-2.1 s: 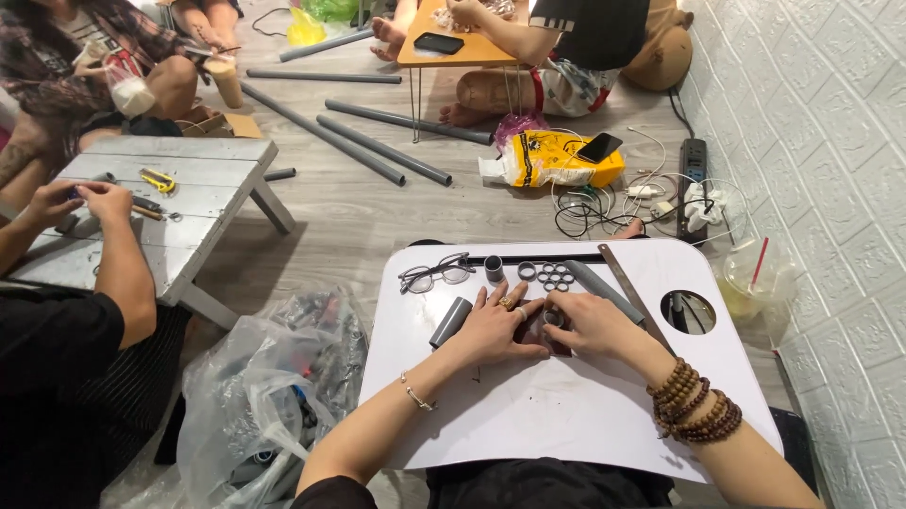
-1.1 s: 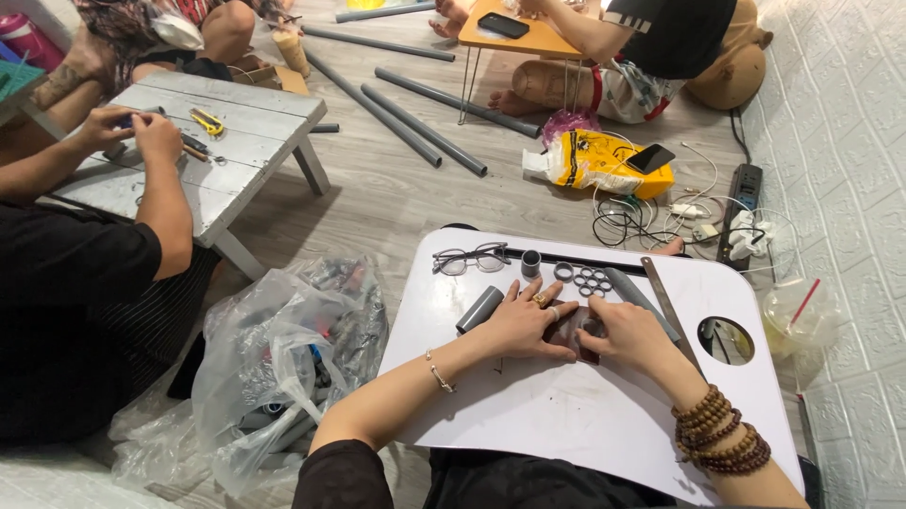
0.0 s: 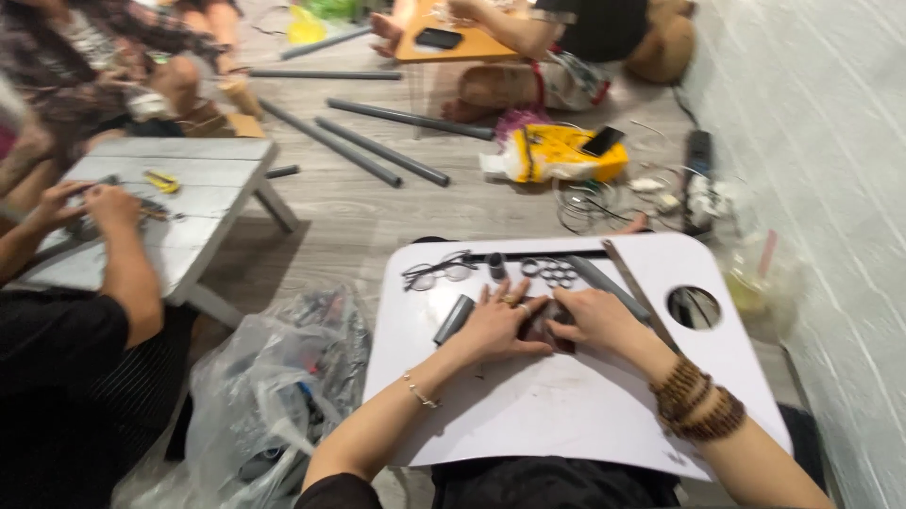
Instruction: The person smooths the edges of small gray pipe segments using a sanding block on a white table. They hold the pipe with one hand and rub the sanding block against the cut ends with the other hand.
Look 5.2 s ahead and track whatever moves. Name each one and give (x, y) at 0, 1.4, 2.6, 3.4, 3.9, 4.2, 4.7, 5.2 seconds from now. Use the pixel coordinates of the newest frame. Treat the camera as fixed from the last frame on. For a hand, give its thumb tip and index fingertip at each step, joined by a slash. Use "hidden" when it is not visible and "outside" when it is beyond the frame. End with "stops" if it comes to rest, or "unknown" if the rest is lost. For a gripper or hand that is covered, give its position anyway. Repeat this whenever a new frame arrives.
right hand: (550, 327)/(568, 310) (541, 328)/(555, 314) (545, 322)/(562, 312) (544, 331)/(561, 315) (541, 327)/(552, 311) (545, 323)/(556, 306) (534, 332)/(542, 314) (544, 328)/(560, 312)

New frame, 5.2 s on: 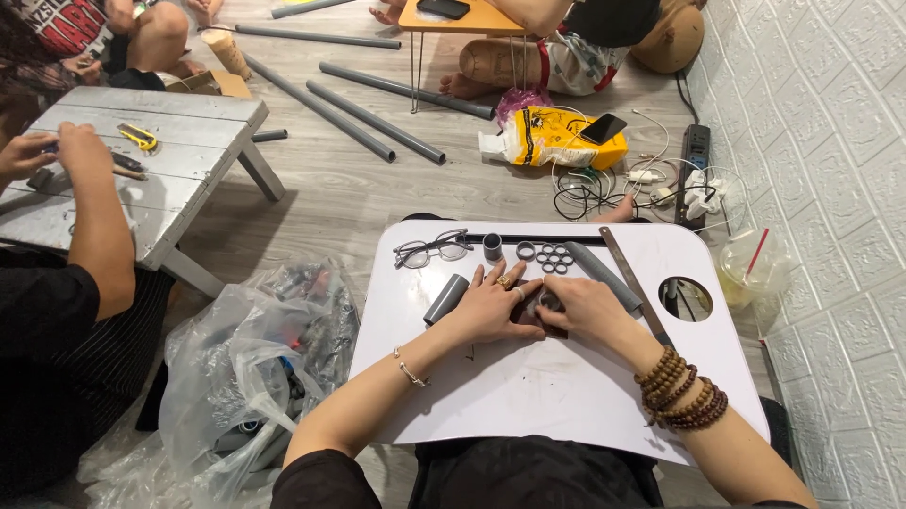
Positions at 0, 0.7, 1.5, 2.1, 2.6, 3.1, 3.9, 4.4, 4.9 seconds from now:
right hand: (539, 311)/(555, 296) (538, 311)/(554, 295) (532, 316)/(540, 296) (539, 314)/(548, 296) (530, 320)/(531, 297) (539, 315)/(539, 291) (542, 312)/(549, 292) (530, 319)/(535, 298) (532, 315)/(537, 296)

